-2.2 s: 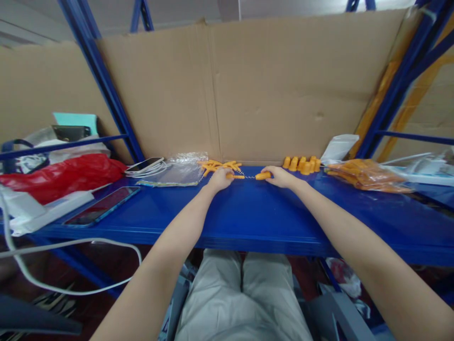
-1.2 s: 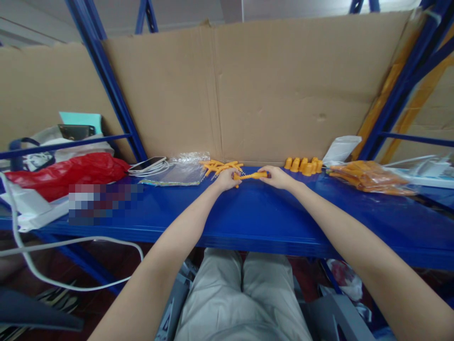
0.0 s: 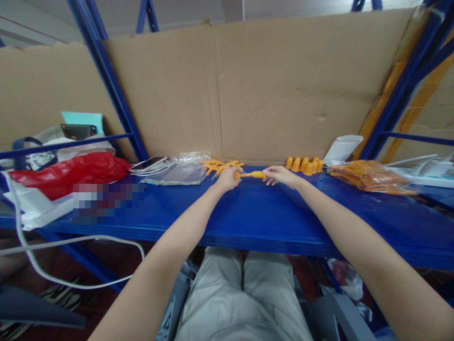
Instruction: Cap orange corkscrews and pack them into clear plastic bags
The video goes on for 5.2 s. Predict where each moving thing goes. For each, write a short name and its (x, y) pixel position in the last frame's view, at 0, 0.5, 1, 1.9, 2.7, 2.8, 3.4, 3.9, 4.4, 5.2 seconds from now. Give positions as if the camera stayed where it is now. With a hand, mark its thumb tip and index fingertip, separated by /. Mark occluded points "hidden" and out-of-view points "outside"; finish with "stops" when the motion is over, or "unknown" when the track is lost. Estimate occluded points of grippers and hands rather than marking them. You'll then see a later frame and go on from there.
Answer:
right hand: (261, 171)/(261, 174) (261, 175)/(263, 176) (262, 168)/(262, 175) (260, 171)/(262, 179) (262, 179)/(259, 172) (261, 178)/(259, 174) (259, 180)/(259, 175) stops

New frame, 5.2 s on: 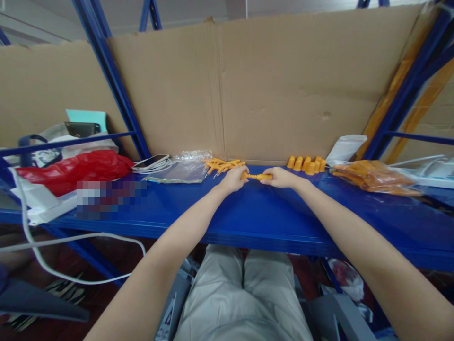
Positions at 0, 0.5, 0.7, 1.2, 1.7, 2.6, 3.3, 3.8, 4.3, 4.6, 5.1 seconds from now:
orange T-handle corkscrew: (248, 176) (248, 175) (248, 175) (252, 172) (283, 170) (284, 170) (284, 170) (284, 170) (284, 170) hidden hidden
orange corkscrew cap: (265, 177) (266, 175) (266, 176) (269, 174) (293, 171) (290, 177) (290, 177) (290, 177) (290, 177) hidden hidden
orange T-handle corkscrew: hidden hidden hidden hidden hidden (238, 167) (248, 182) (243, 180) (242, 179) (245, 176) (247, 175)
orange corkscrew cap: hidden hidden hidden hidden hidden (314, 166) (309, 169) (309, 169) (284, 165) (274, 173) (268, 175)
left hand: (245, 181)/(248, 175) (246, 180)/(248, 174) (245, 180)/(248, 174) (245, 178)/(248, 166) (235, 178)/(235, 170) (240, 166)/(243, 168) (249, 183)/(252, 180) (237, 183)/(243, 178) (238, 183)/(238, 181) (240, 182)/(243, 175) (243, 181)/(246, 174)
right hand: (260, 181)/(262, 182) (261, 180)/(261, 179) (260, 180)/(262, 181) (265, 176)/(267, 178) (287, 169)/(297, 165) (290, 169)/(287, 175) (306, 174)/(305, 169) (303, 171)/(304, 169) (288, 168)/(281, 160) (277, 175)/(269, 172) (270, 177)/(262, 173)

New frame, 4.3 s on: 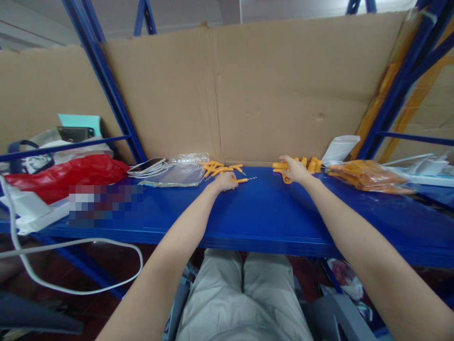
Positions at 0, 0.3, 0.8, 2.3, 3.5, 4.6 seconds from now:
orange corkscrew cap: (281, 166) (271, 174) (265, 176) (262, 176) stops
left hand: (235, 185)/(236, 183) (238, 184)/(240, 177) stops
right hand: (284, 169)/(278, 162) (274, 176)/(266, 173) (267, 179)/(259, 175) (260, 170)/(267, 181) (259, 173)/(264, 181) (259, 180)/(260, 179)

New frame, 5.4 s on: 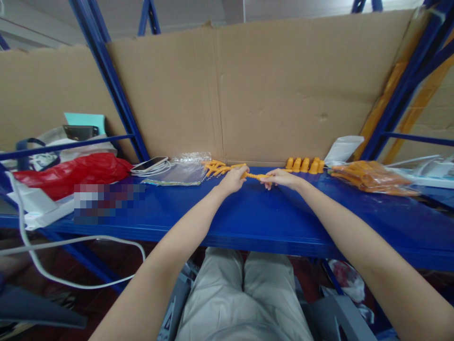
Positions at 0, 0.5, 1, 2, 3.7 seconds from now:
orange T-handle corkscrew: (248, 175) (250, 162) (260, 166) (275, 171) (279, 171)
orange corkscrew cap: (265, 178) (267, 166) (273, 169) (283, 176) (285, 175)
left hand: (243, 180)/(249, 173) (241, 175)/(243, 159) (240, 177)/(244, 165) (242, 179)/(245, 167) (246, 173)/(253, 173)
right hand: (259, 180)/(260, 183) (265, 169)/(265, 166) unknown

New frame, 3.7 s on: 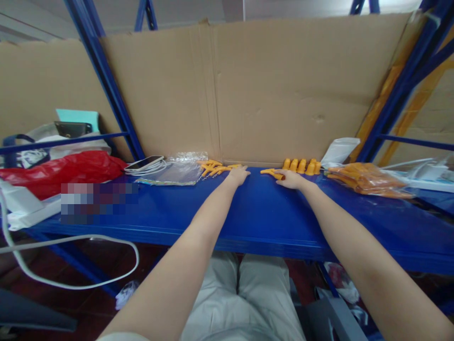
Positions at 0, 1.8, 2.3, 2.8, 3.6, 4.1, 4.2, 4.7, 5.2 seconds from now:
orange corkscrew cap: (282, 176) (291, 179) stops
orange T-handle corkscrew: (240, 169) (255, 180) (253, 181) (252, 180) stops
orange corkscrew cap: (317, 168) (317, 168) (317, 168) (317, 168) (319, 167) (317, 166) (317, 165) (309, 159) (274, 158)
left hand: (242, 174)/(250, 174) (245, 185)/(248, 183) (248, 186)/(253, 184) (251, 183)/(254, 184) (251, 184)/(254, 186) (247, 180)/(255, 180) (245, 181)/(254, 179) (243, 183)/(249, 181) (244, 184)/(247, 182)
right hand: (276, 181)/(272, 172) (302, 176)/(306, 173) (302, 174)/(305, 171) unknown

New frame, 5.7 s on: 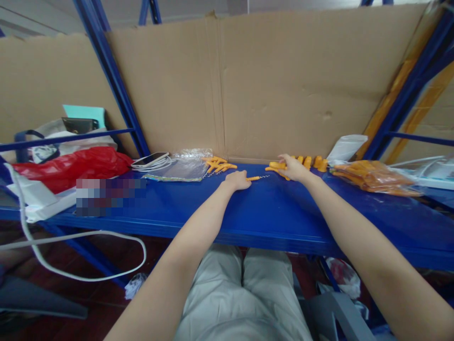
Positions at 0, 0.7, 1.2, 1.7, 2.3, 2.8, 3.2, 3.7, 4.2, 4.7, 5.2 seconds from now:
orange corkscrew cap: (277, 166) (278, 171) (276, 171) (266, 173) stops
right hand: (277, 168)/(276, 158) (284, 175)/(277, 170) (278, 174)/(271, 171) (265, 176)/(260, 171) (263, 176)/(261, 168) (264, 170)/(267, 172) (265, 174)/(265, 171) (264, 168)/(267, 178) (264, 174)/(265, 175) (262, 179)/(262, 174) (262, 174)/(260, 169)

